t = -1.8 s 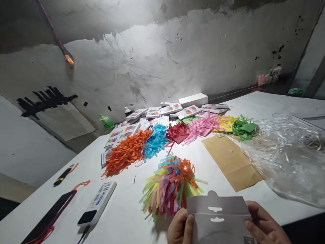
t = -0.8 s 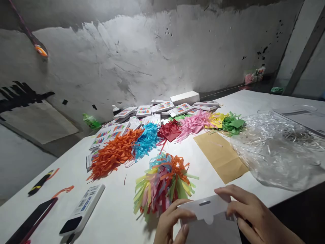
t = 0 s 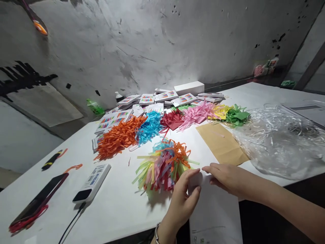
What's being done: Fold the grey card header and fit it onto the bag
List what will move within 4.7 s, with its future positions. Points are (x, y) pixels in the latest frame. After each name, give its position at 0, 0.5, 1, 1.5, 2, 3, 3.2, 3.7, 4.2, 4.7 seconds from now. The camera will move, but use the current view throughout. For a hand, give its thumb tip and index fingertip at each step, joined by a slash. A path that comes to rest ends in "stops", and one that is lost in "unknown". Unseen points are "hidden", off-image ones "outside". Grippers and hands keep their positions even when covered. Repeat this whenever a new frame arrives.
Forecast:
grey card package with hang-slot flap: (214, 211) (214, 208) (212, 203) (213, 204) stops
left hand: (198, 187)/(199, 171) (200, 184)/(197, 166) (200, 172)/(196, 153) (203, 174)/(197, 152) (204, 175)/(200, 153) (204, 175)/(203, 155) (206, 176)/(204, 157) (206, 176)/(204, 158) (208, 177)/(206, 157) (207, 178)/(207, 158)
right hand: (213, 180)/(202, 174) (211, 176)/(201, 171) (214, 175)/(202, 164) (216, 173)/(204, 165) (216, 171)/(213, 172) (219, 177)/(217, 177) (219, 178)/(217, 176) (221, 182)/(222, 178) (220, 178)/(218, 179) (221, 183)/(221, 179)

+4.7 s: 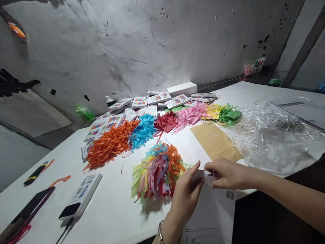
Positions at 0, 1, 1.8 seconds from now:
right hand: (215, 185)/(215, 181) (215, 180)/(215, 181) (215, 183)/(223, 181)

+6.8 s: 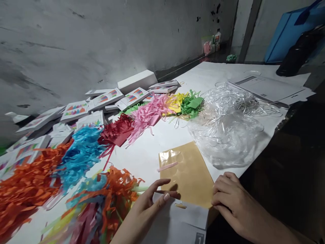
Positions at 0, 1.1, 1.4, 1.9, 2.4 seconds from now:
grey card package with hang-slot flap: (177, 228) (175, 231) outside outside outside
tan sticker backing sheet: (186, 176) (189, 184) (179, 182) (177, 177) (177, 177)
left hand: (170, 190)/(171, 182) (170, 189)/(172, 183) (135, 216)/(139, 220) outside outside

